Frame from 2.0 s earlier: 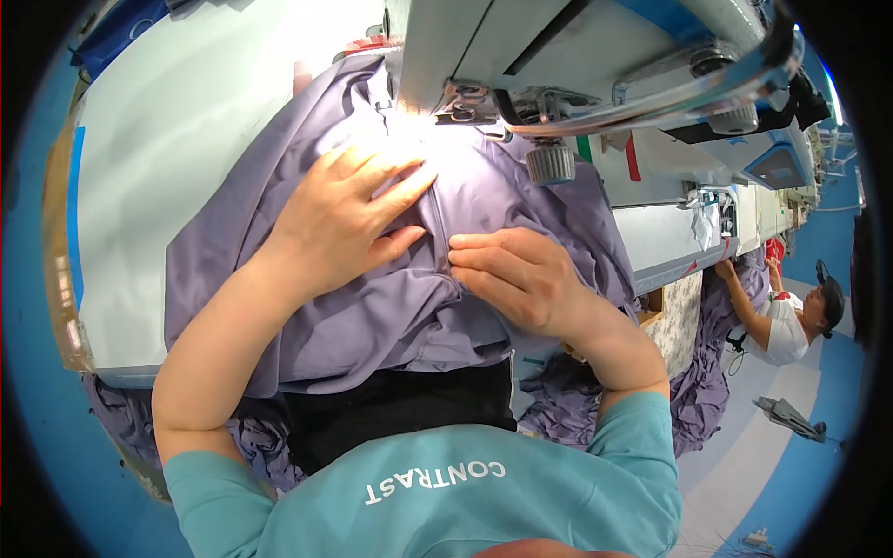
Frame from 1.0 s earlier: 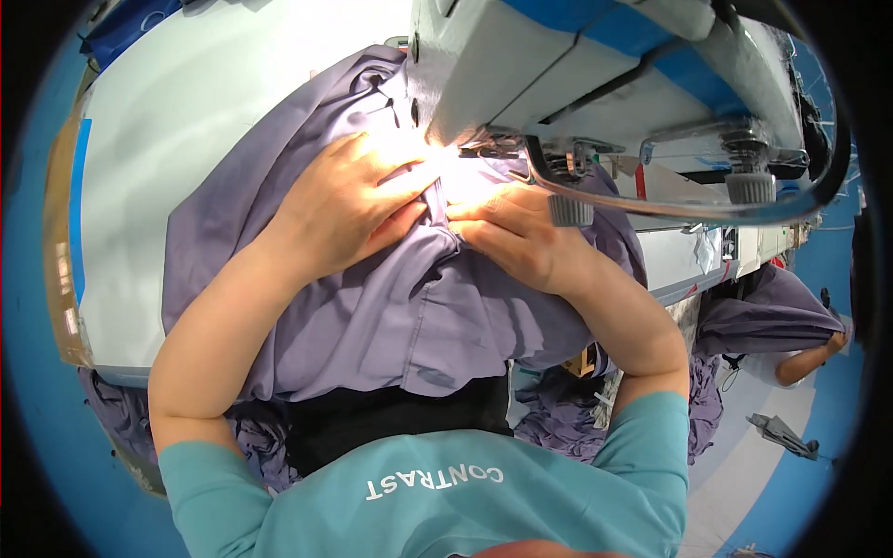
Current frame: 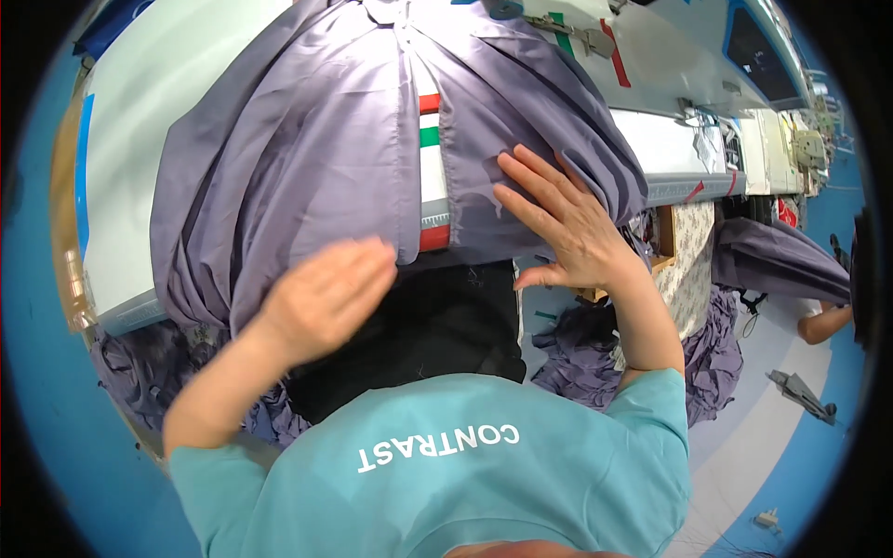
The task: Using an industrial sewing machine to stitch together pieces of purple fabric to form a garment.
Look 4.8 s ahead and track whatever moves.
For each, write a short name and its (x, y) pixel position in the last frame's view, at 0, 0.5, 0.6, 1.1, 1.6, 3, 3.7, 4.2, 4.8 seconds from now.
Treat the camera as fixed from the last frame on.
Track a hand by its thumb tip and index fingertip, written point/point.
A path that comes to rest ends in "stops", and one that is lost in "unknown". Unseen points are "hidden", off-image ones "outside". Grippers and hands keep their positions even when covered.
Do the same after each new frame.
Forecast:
purple fabric garment: (384, 146) (391, 162) (392, 166) (395, 157) (390, 149) (387, 130) (378, 104) (378, 125) (377, 115)
left hand: (371, 303)/(393, 258) (497, 327)/(481, 324) (496, 330)/(478, 327) (458, 268)/(476, 269) (423, 228)/(437, 212) (412, 195)/(419, 190) (404, 145)/(413, 135) (389, 113)/(402, 97) (416, 202)/(421, 93)
right hand: (512, 293)/(491, 188) (499, 235)/(508, 205) (487, 249)/(506, 243) (471, 280)/(483, 281) (463, 235)/(444, 195) (457, 202)/(450, 192) (456, 157)/(445, 140) (447, 118)/(428, 105) (443, 285)/(437, 141)

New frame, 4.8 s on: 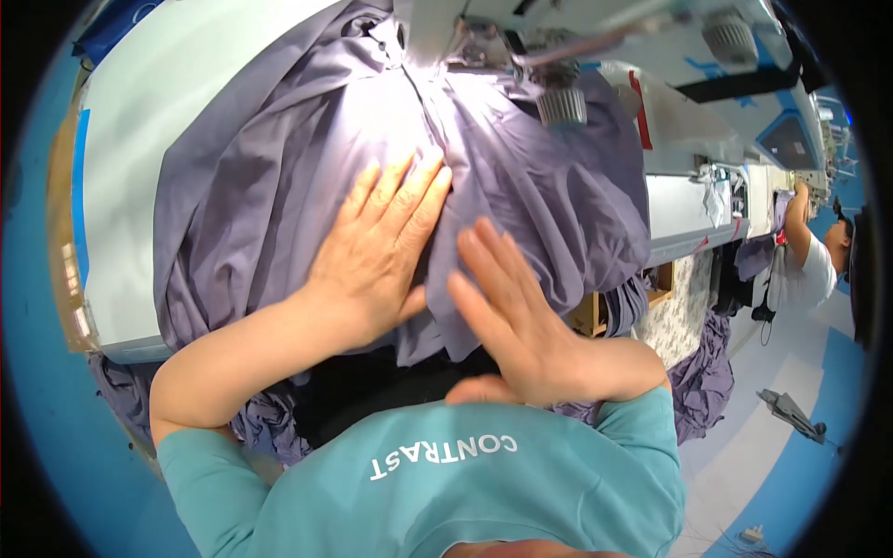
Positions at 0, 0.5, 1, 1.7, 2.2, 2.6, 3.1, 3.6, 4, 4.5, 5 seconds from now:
purple fabric garment: (398, 181) (410, 223) (421, 232) (451, 250) (443, 246) (427, 241) (422, 242) (422, 244) (425, 244) (422, 268) (415, 252)
left hand: (434, 272)/(446, 165) (399, 345)/(443, 294) (467, 335)/(492, 307) (496, 339)/(513, 333) (488, 336)/(495, 336) (461, 321)/(477, 308) (437, 332)/(451, 325) (441, 335)/(454, 324) (441, 320)/(453, 312) (442, 360)/(454, 356) (447, 354)/(455, 353)
right hand: (461, 363)/(468, 239) (500, 330)/(510, 258) (531, 289)/(505, 264) (524, 330)/(522, 324) (511, 347)/(518, 340) (516, 344)/(520, 342) (489, 336)/(495, 335) (484, 339)/(488, 335) (486, 338)/(492, 333) (485, 360)/(488, 356) (478, 359)/(481, 351)

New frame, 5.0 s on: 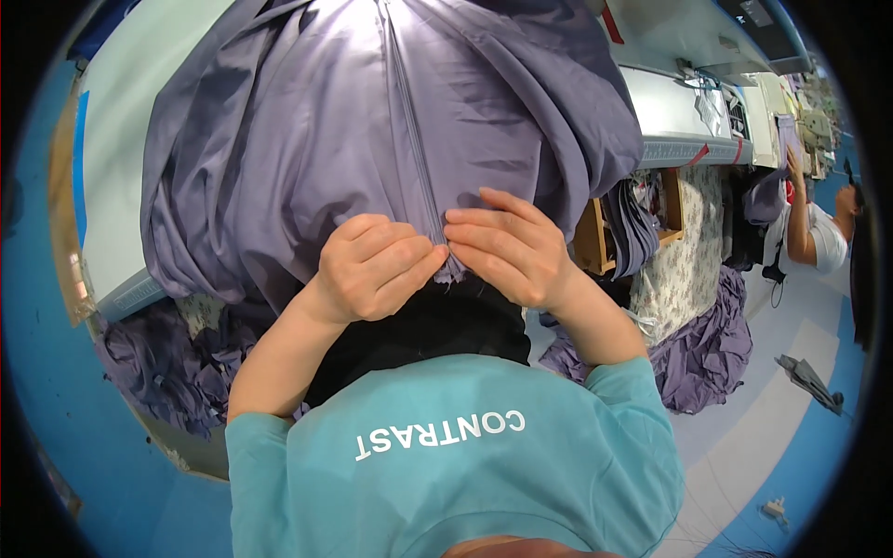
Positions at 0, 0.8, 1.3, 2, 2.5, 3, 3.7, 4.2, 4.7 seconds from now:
purple fabric garment: (384, 139) (398, 106) (405, 97) (406, 92) (405, 72) (351, 62) (283, 47) (278, 49) (267, 54)
left hand: (427, 252)/(434, 247) (392, 131)/(410, 75) (393, 95)/(407, 48) (384, 113)/(416, 63) (381, 131)/(415, 75) (377, 91)/(406, 36) (386, 116)/(403, 54) (382, 102)/(399, 54) (382, 88)/(392, 57)
right hand: (462, 257)/(464, 245) (473, 259)/(475, 253) (475, 234)/(468, 226) (472, 196)/(465, 188) (468, 184)/(460, 173) (462, 143)/(446, 125) (452, 103)/(435, 87) (441, 84)/(431, 70) (439, 79)/(421, 64)

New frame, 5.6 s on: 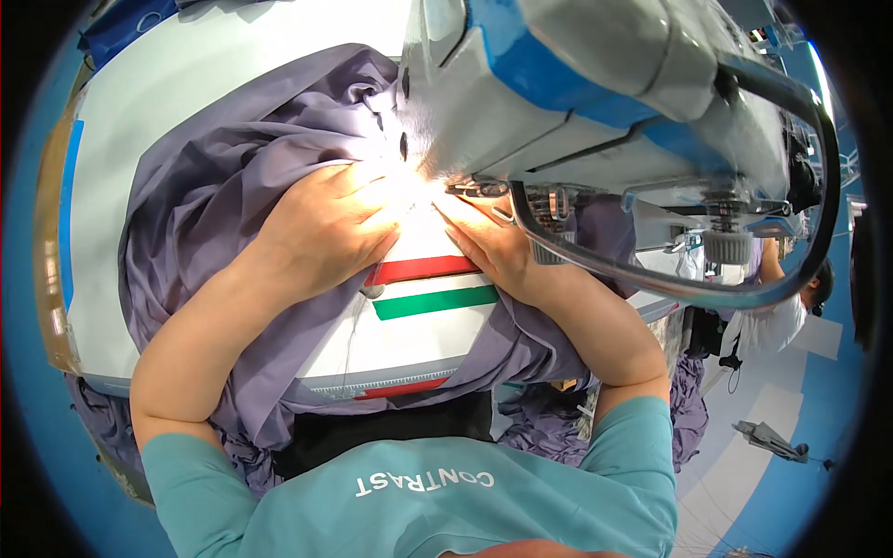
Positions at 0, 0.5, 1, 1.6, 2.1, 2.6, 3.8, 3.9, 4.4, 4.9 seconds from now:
purple fabric garment: (265, 188) (256, 190) (226, 212) (352, 374) (395, 463) (435, 451) (337, 500) (346, 490) (366, 473) (380, 485)
left hand: (389, 244)/(400, 224) (385, 215)/(389, 203) (376, 234)/(364, 220) (291, 283)/(280, 259) (396, 511)/(413, 498) (270, 434)/(284, 416) (403, 464)/(421, 440) (363, 483)/(366, 463) (374, 518)/(389, 516) (372, 486)/(393, 488)
right hand: (461, 227)/(453, 211) (464, 222)/(453, 197) (456, 248)/(441, 203) (429, 433)/(427, 419) (425, 463)/(393, 415) (497, 389)/(503, 364) (421, 504)/(406, 507) (431, 493)/(417, 492) (432, 479)/(414, 474) (428, 489)/(420, 488)

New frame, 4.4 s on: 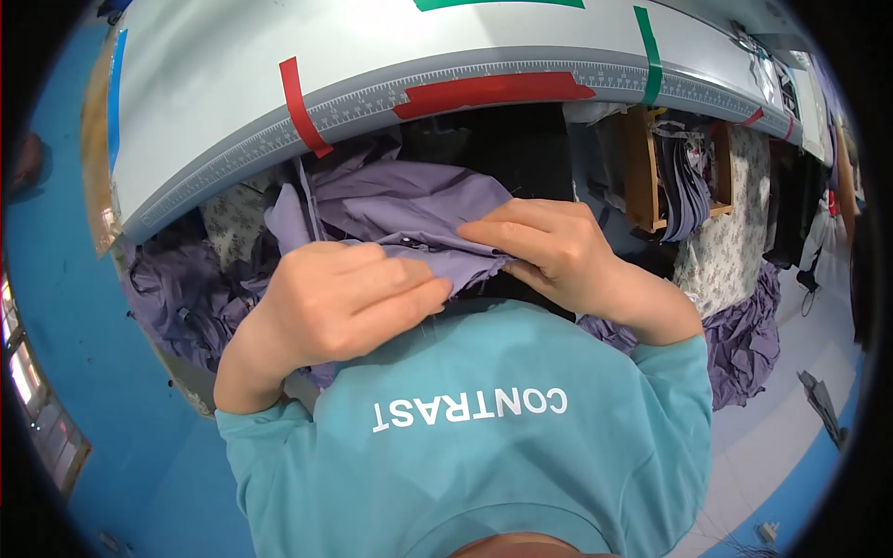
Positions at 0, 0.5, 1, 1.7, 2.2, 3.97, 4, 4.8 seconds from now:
purple fabric garment: (405, 223) (425, 252) (381, 203) (364, 203) (239, 297) (390, 72) (391, 69) (375, 54)
left hand: (408, 297)/(428, 282) (407, 225)/(430, 197) (449, 272)/(435, 244) (417, 268)/(409, 246) (150, 387)/(136, 382) outside outside outside
right hand: (499, 261)/(472, 233) (492, 268)/(478, 252) (483, 275)/(474, 254) (456, 267)/(449, 243) (351, 270)/(318, 266) outside outside outside

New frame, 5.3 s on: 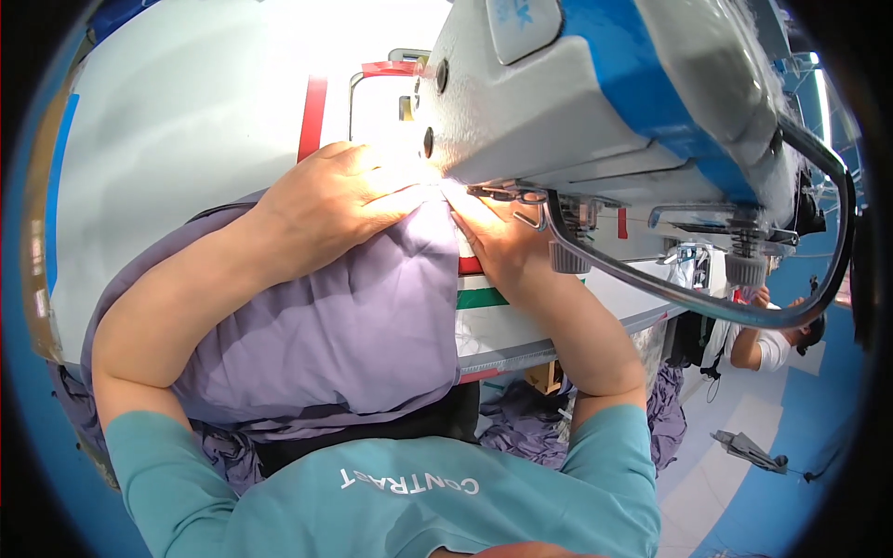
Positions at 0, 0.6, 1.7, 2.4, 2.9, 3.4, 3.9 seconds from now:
purple fabric garment: (328, 321) (323, 316) (309, 356) (288, 365) (295, 374) (287, 336) (298, 331)
left hand: (379, 217)/(419, 190) (381, 210)/(418, 187) (199, 264)/(187, 189) (304, 407)/(277, 383) (315, 492)/(291, 479) (415, 472)/(394, 480) (423, 454)/(419, 444)
right hand: (458, 215)/(452, 193) (513, 177)/(491, 169) (346, 453)/(312, 408) (382, 483)/(363, 428) (392, 478)/(392, 467) (401, 474)/(418, 466) (436, 416)/(417, 409)

